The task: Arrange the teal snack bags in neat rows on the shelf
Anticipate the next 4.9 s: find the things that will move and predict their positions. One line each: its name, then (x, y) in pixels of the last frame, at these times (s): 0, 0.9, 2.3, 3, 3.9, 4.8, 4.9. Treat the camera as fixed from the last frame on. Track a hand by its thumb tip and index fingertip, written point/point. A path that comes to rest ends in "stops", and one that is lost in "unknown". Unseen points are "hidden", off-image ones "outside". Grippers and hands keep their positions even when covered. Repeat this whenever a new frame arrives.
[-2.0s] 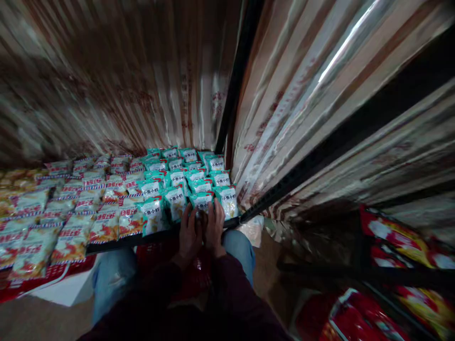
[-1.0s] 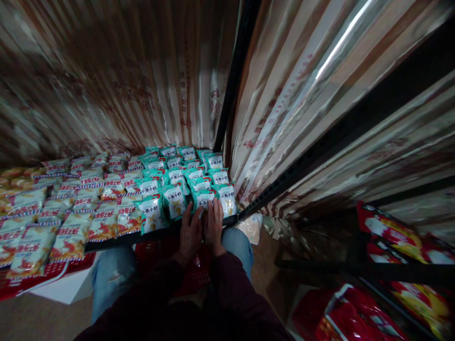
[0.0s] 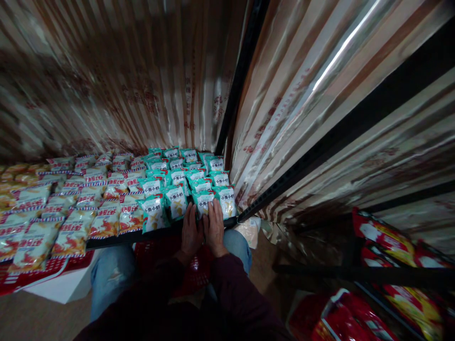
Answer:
left hand: (200, 219)/(195, 206) (203, 215)/(193, 200) (200, 194)/(192, 185) (193, 170)/(194, 167) (194, 159)/(195, 160) (200, 177)/(200, 168) (197, 199)/(198, 187)
right hand: (206, 216)/(209, 203) (209, 216)/(213, 203) (203, 211)/(213, 199) (205, 210)/(212, 198) (199, 209)/(212, 196) stops

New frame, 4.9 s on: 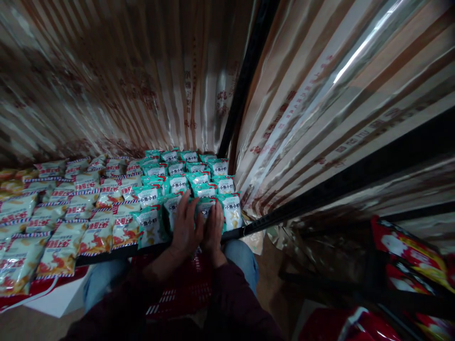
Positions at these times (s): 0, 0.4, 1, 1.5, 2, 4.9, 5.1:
teal snack bag: (206, 212) (205, 214) (207, 218) (208, 215) (206, 216) (202, 225) (204, 222)
left hand: (198, 213)/(198, 198) (202, 239)/(199, 221) (202, 242)/(196, 223) (208, 238)/(206, 221) (206, 240)/(202, 221) (185, 235)/(183, 218) (185, 244)/(188, 227)
right hand: (201, 222)/(215, 208) (205, 223)/(211, 209) (219, 231)/(221, 215) (216, 229)/(222, 213) (215, 230)/(223, 213) (188, 235)/(185, 218) (200, 236)/(203, 218)

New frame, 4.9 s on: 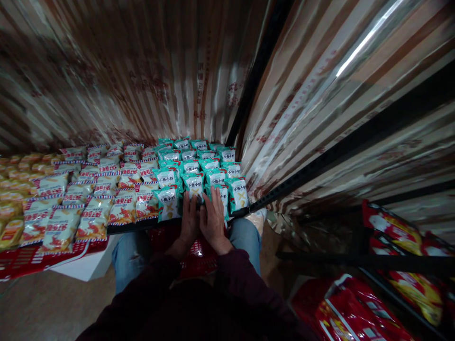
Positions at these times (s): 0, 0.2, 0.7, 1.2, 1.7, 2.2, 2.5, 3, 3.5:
left hand: (200, 211)/(198, 196) (200, 218)/(203, 204) (211, 217)/(214, 204) (213, 217)/(213, 204) (214, 216)/(214, 203) (214, 213)/(215, 200) (214, 215)/(215, 201) (214, 217)/(214, 202) (214, 222)/(215, 207)
right hand: (204, 208)/(202, 194) (213, 211)/(217, 196) (215, 206)/(221, 193) (217, 209)/(224, 198) (219, 209)/(225, 197) (218, 208)/(224, 195) (220, 210)/(225, 197) (219, 211)/(224, 199) (218, 217)/(220, 206)

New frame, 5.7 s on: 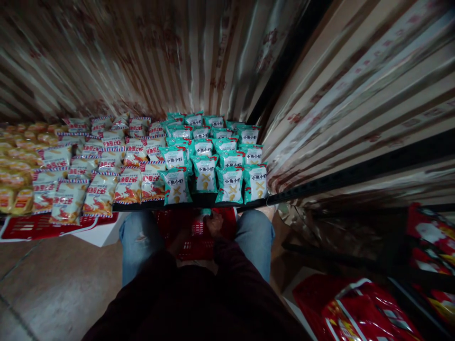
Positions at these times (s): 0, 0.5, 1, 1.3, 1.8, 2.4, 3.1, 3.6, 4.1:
teal snack bag: (205, 214) (195, 220) (193, 221) (194, 229) (198, 234) (204, 235) (204, 228) (208, 222) (202, 216)
right hand: (209, 217)/(210, 211) (204, 221)/(199, 219) (200, 219)/(200, 213) (201, 222)/(200, 219) (207, 224)/(205, 223) (219, 213)/(213, 213) (215, 219)/(209, 222) (223, 212)/(216, 218) (213, 222)/(216, 204)

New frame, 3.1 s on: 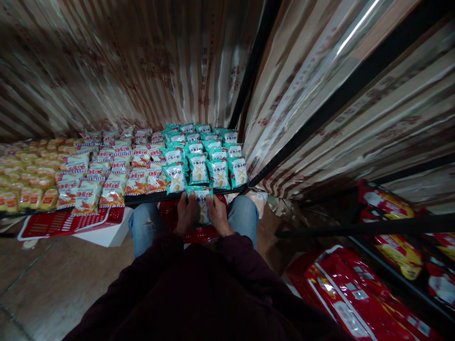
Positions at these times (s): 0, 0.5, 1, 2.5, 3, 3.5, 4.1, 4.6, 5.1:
teal snack bag: (200, 204) (203, 200) (198, 195) (200, 188) (204, 188) (204, 187) (206, 187) (206, 186) (200, 187)
left hand: (192, 193)/(194, 198) (201, 199)/(200, 197) (195, 197)/(196, 196) (195, 191)/(197, 187) (198, 189)/(201, 189) (198, 190)/(194, 185) (196, 191)/(198, 190) (196, 193)/(197, 188) (204, 192)/(201, 186)
right hand: (208, 196)/(204, 202) (214, 190)/(210, 198) (207, 197)/(209, 188) (211, 199)/(206, 194) (212, 196)/(207, 193) (212, 195)/(210, 192) (212, 196)/(211, 193) (209, 200)/(213, 190) (203, 207)/(208, 189)

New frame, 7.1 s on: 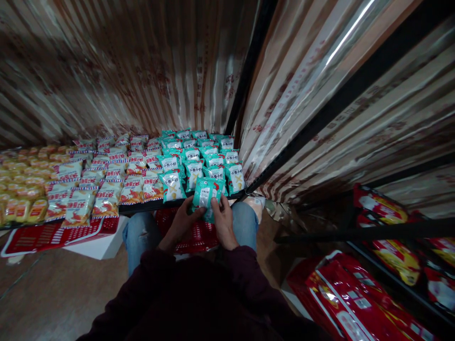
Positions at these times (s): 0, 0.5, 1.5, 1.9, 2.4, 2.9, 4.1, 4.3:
teal snack bag: (207, 197) (207, 195) (200, 193) (193, 192) (191, 190) (195, 191) (197, 187) (195, 186)
left hand: (205, 209)/(201, 197) (200, 205)/(201, 199) (194, 204)/(195, 199) (188, 203)/(189, 197) (188, 206)/(183, 198) (189, 212)/(192, 201) (192, 207)/(192, 196) (191, 206)/(191, 196)
right hand: (214, 199)/(214, 190) (214, 195)/(214, 189) (210, 194)/(215, 186) (206, 200)/(203, 197) (201, 203)/(199, 195) (198, 205)/(197, 194) (203, 194)/(203, 186) (203, 194)/(202, 186)

